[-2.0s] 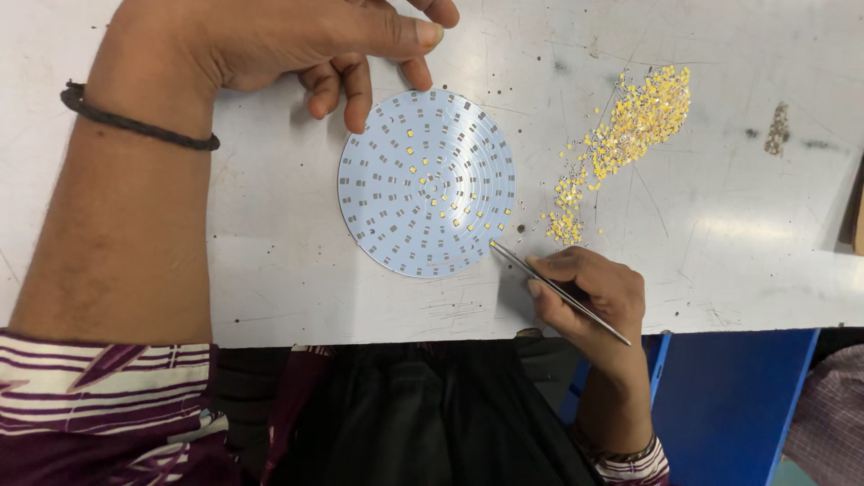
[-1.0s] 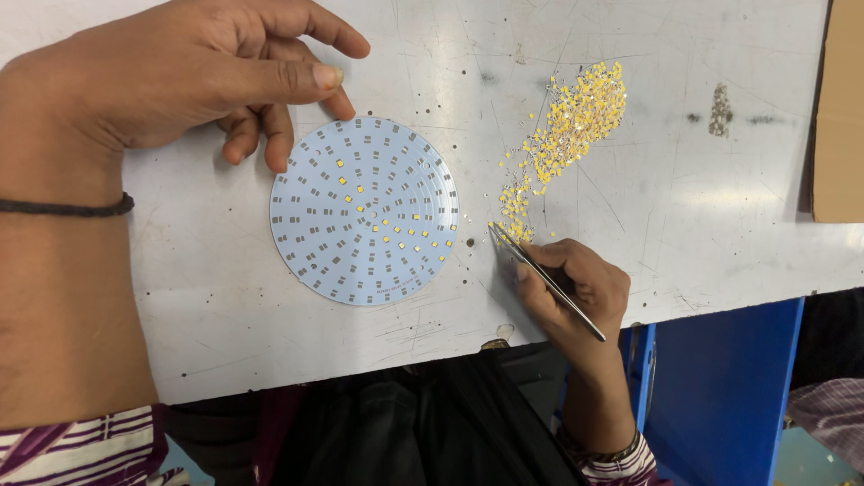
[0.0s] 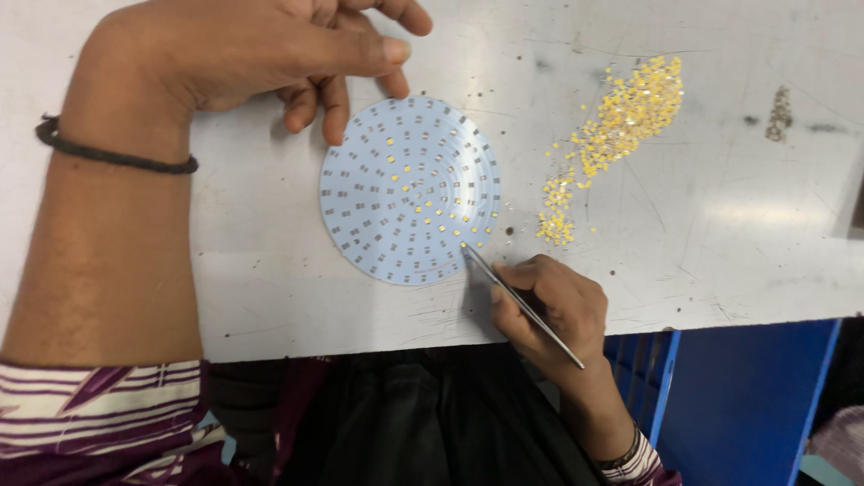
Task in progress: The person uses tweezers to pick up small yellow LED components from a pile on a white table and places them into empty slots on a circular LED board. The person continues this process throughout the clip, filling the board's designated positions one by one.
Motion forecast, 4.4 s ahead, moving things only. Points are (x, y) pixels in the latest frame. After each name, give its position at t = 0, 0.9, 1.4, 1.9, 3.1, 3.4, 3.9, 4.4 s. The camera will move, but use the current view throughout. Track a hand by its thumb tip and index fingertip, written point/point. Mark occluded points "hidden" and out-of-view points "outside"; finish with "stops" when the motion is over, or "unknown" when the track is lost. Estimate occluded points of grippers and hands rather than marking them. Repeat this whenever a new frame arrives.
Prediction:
metal tweezers: (525, 306) (580, 292) (573, 284) (573, 285) (524, 323) (647, 295) (626, 296) (602, 308)
small yellow LED chip: hidden (516, 225) (516, 225) (516, 226) (458, 256) hidden hidden hidden
small yellow LED chip: hidden (585, 228) (585, 228) (585, 228) (585, 228) (585, 228) (576, 231) (546, 244)
left hand: (393, 45)/(401, 17) (382, 51)/(403, 26) (381, 54)/(399, 27) (378, 53)/(399, 23) (375, 51)/(398, 22) (376, 41)/(402, 17) (353, 45)/(376, 28) (264, 79)/(303, 49)
right hand: (495, 286)/(505, 276) (550, 274)/(560, 262) (545, 268)/(559, 252) (542, 268)/(557, 255) (496, 306)/(513, 297) (627, 272)/(630, 264) (605, 272)/(616, 267) (573, 287)/(593, 281)

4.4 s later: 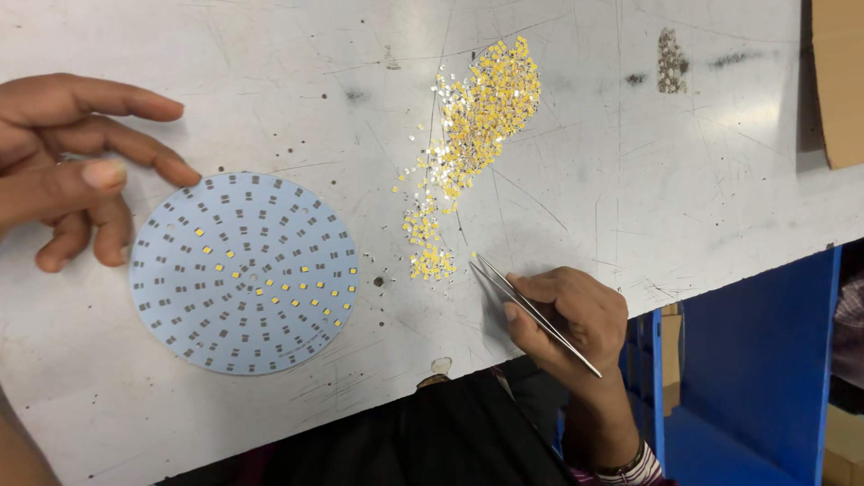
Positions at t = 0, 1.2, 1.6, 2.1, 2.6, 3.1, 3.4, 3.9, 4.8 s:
metal tweezers: (537, 316) (558, 292) (436, 346) (402, 356) (522, 308) (498, 316) (491, 310) (491, 312) (407, 375)
small yellow LED chip: (473, 255) (502, 229) (365, 286) (334, 295) (334, 295) (334, 295) (334, 295) (334, 295) hidden
left hand: (112, 156)/(158, 108) (169, 111)/(207, 72) (171, 124)/(196, 57) (165, 120)/(197, 63) (174, 114)/(214, 73) (167, 126)/(203, 84) (169, 123)/(203, 85) (156, 117)/(194, 75) (164, 117)/(192, 73)
right hand: (504, 298)/(524, 288) (535, 270)/(540, 260) (408, 328)/(418, 320) (373, 338)/(387, 330) (490, 276)/(498, 272) (467, 294)/(478, 287) (459, 294)/(471, 277) (462, 295)/(471, 281) (380, 344)/(399, 343)

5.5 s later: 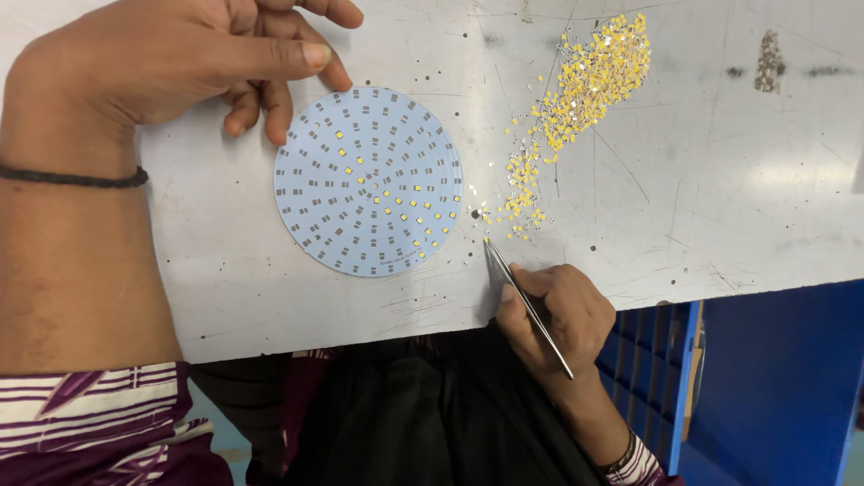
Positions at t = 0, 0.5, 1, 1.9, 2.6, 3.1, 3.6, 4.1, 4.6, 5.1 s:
metal tweezers: (529, 309) (506, 328) (587, 233) (459, 240) (513, 263) (603, 220) (551, 265) (548, 263) (527, 319) (519, 300)
round pale blue LED board: (369, 182) (369, 182) (369, 182) (370, 215) stops
left hand: (320, 41)/(344, 20) (343, 63)/(368, 14) (395, 61)/(420, 21) (394, 96)/(423, 48) (377, 101)/(424, 55) (392, 102)/(426, 64) (387, 100)/(422, 60) (378, 101)/(417, 62) (381, 100)/(414, 48) (371, 100)/(400, 45)
right hand: (505, 283)/(524, 283) (478, 302)/(499, 300) (610, 234)/(592, 249) (425, 225)/(434, 211) (481, 233)/(493, 221) (590, 193)/(598, 189) (524, 243)/(540, 232) (520, 239)/(532, 232) (493, 290)/(510, 284) (478, 290)/(491, 272)

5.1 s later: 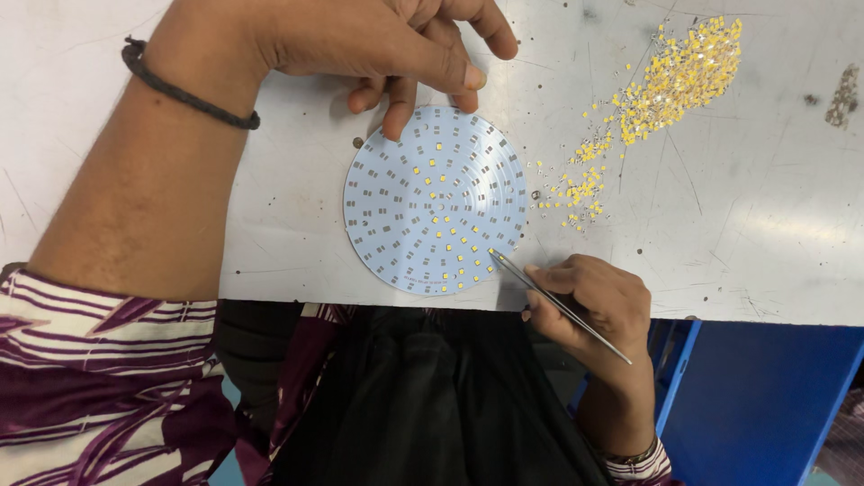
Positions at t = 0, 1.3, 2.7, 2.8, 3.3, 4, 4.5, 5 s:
metal tweezers: (562, 306) (601, 270) (613, 292) (611, 277) (598, 276) (520, 317) (573, 310) (578, 274)
left hand: (468, 89)/(493, 38) (454, 87)/(494, 50) (460, 91)/(498, 51) (459, 94)/(498, 57) (452, 99)/(487, 57) (473, 93)/(497, 47) (469, 90)/(504, 52) (459, 92)/(494, 58)
right hand: (521, 291)/(536, 275) (566, 254)/(582, 236) (574, 256)/(587, 251) (581, 250)/(593, 246) (569, 252)/(583, 242) (493, 290)/(508, 285) (534, 276)/(548, 270) (555, 247)/(570, 237)

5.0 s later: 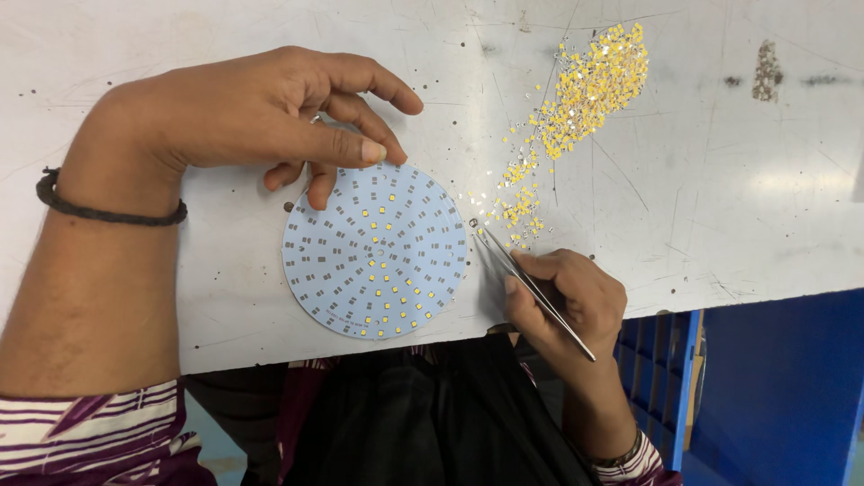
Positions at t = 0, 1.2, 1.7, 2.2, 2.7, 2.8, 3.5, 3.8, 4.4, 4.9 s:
metal tweezers: (537, 297) (473, 345) (463, 337) (562, 307) (566, 314) (556, 304) (494, 335) (470, 313) (525, 312) (529, 319)
right hand: (511, 273)/(524, 262) (442, 319)/(461, 315) (433, 319)/(451, 305) (532, 284)/(551, 277) (528, 289)/(547, 280) (528, 285)/(545, 272) (466, 317)/(481, 307) (436, 302)/(444, 287) (487, 299)/(496, 281) (498, 306)/(507, 290)

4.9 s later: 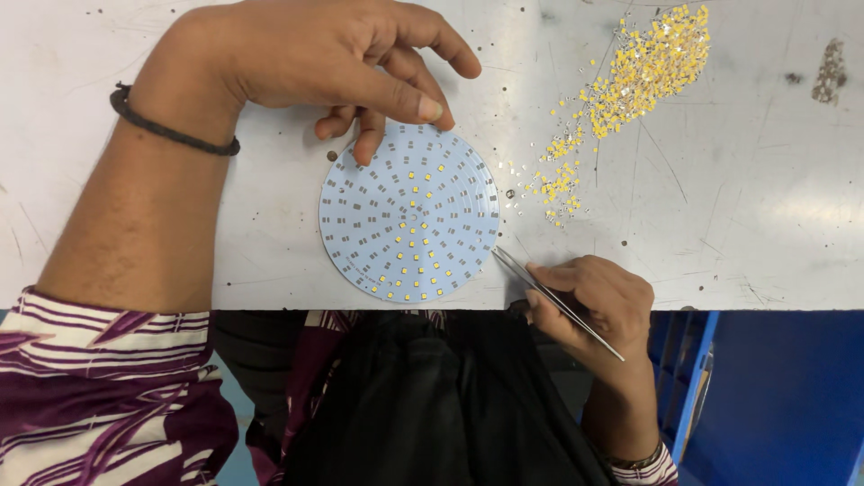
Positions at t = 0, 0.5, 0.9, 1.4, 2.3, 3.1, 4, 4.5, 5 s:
metal tweezers: (559, 304) (581, 328) (538, 332) (597, 318) (543, 334) (593, 331) (530, 337) (591, 322) (604, 293)
left hand: (433, 115)/(467, 69) (418, 115)/(458, 70) (421, 117)/(450, 65) (419, 114)/(463, 72) (419, 117)/(453, 66) (420, 121)/(456, 71) (426, 120)/(457, 67) (421, 115)/(464, 74) (419, 115)/(461, 75)
right hand: (528, 288)/(540, 274) (548, 297)/(564, 296) (512, 310)/(530, 304) (569, 287)/(584, 283) (513, 306)/(531, 306) (559, 284)/(580, 291) (501, 312)/(520, 314) (552, 285)/(570, 285) (580, 264)/(599, 270)

